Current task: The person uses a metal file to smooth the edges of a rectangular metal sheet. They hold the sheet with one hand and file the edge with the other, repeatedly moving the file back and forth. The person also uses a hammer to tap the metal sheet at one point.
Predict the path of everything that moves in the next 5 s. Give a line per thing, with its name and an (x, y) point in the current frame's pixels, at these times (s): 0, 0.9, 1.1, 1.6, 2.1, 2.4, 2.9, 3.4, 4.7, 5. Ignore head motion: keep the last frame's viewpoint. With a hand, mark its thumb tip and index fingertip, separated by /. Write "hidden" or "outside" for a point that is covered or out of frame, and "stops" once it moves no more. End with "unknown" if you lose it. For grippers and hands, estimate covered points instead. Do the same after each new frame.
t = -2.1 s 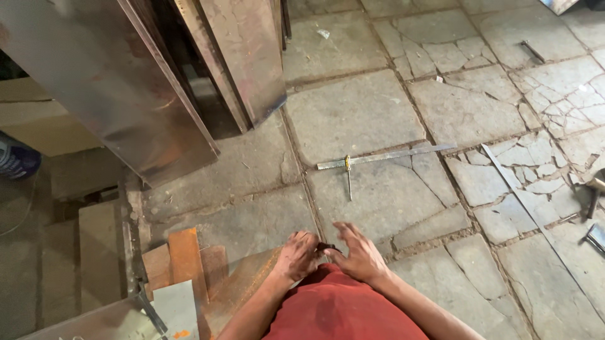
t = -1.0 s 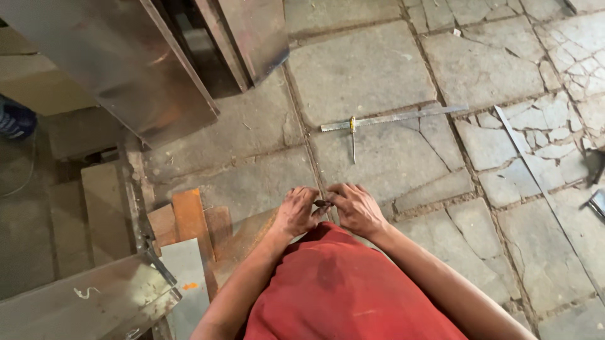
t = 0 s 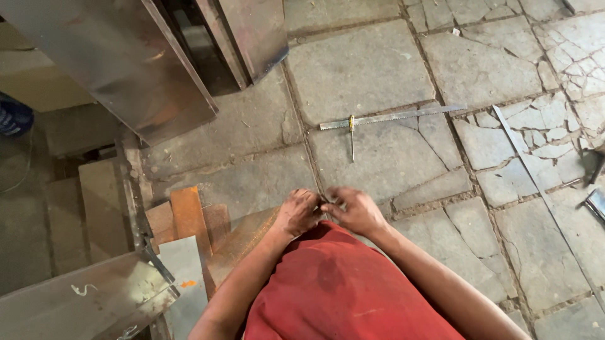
rectangular metal sheet with folded edges: (248, 241) (246, 241) (247, 241) (289, 207) (310, 156) (348, 74) (275, 165) (252, 227) (267, 210) (271, 205)
small T-handle tap wrench: (328, 200) (323, 200) (338, 191) (347, 201) (340, 134) (350, 149) (366, 173) (352, 193) (352, 207) (364, 211)
left hand: (322, 209)/(321, 201) (325, 213)/(320, 197) (302, 210)/(299, 206) (256, 227)/(262, 214) (258, 251)/(256, 229) (265, 228)/(256, 186) (207, 132)/(177, 113) (294, 223)/(278, 218) (334, 218)/(336, 203) (354, 219)/(364, 205)
right hand: (330, 206)/(330, 191) (329, 210)/(322, 204) (348, 192)/(344, 187) (349, 174)/(342, 193) (335, 119)/(339, 118) (355, 103)/(361, 93) (366, 184)/(358, 173) (354, 196)/(352, 186) (356, 203)/(353, 204) (367, 208)/(361, 211)

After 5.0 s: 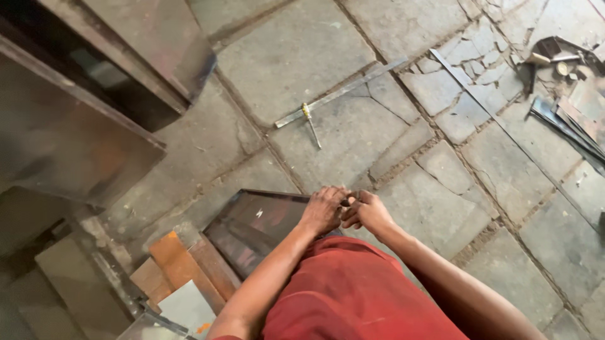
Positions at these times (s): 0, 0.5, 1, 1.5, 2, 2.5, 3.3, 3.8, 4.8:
rectangular metal sheet with folded edges: (257, 227) (255, 219) (231, 212) (243, 217) (254, 217) (253, 217) stops
small T-handle tap wrench: (348, 201) (349, 189) (346, 191) (353, 191) (365, 189) (360, 186) (360, 173) stops
left hand: (341, 211)/(346, 193) (333, 194)/(340, 191) (325, 199)/(323, 186) (339, 201)/(338, 189) (345, 195)/(343, 187) (343, 193)/(337, 187) (339, 185)/(338, 179) stops
right hand: (350, 198)/(345, 201) (349, 195)/(353, 182) (352, 191)/(366, 175) (358, 186)/(364, 180) (366, 197)/(370, 177) (359, 184)/(367, 173) (362, 184)/(368, 155) (363, 194)/(368, 165) (362, 195)/(367, 172)

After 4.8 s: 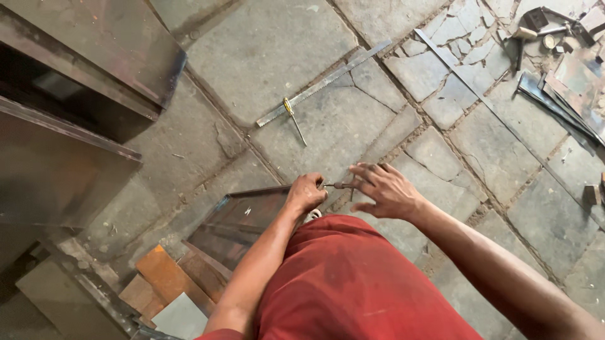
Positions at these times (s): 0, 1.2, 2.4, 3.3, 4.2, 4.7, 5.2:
rectangular metal sheet with folded edges: (236, 227) (236, 226) (236, 225) (235, 225) (233, 225) (226, 224) (215, 223)
small T-handle tap wrench: (343, 186) (344, 189) (340, 185) (337, 186) (333, 187) (322, 183) (309, 185)
left hand: (323, 192)/(322, 184) (326, 192)/(325, 183) (321, 191)/(320, 183) (320, 191)/(317, 183) (316, 188)/(310, 171) (316, 183)/(308, 178) (308, 189)/(301, 179)
right hand: (350, 207)/(353, 182) (347, 191)/(353, 175) (348, 179)/(357, 162) (344, 192)/(349, 172) (334, 191)/(338, 177) (318, 196)/(324, 178) (311, 195)/(310, 178)

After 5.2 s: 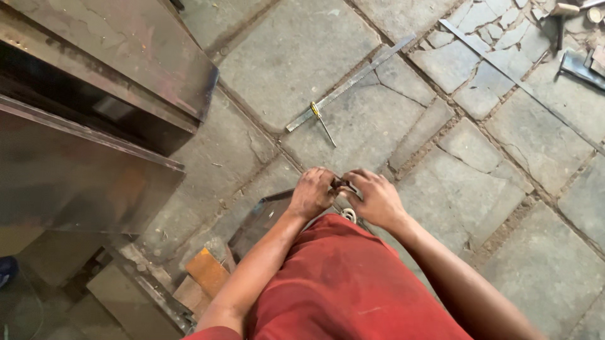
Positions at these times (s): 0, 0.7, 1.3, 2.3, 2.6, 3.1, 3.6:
rectangular metal sheet with folded edges: (257, 225) (262, 226) (270, 225) (268, 225) stops
small T-handle tap wrench: (343, 184) (354, 185) (368, 181) (361, 180) (364, 177) (357, 168) (358, 172)
right hand: (347, 194)/(344, 177) (359, 190)/(351, 182) (377, 187)/(378, 170) (376, 187)/(358, 169) (377, 189)/(367, 187) (376, 171)/(367, 160) (366, 158)/(371, 143)

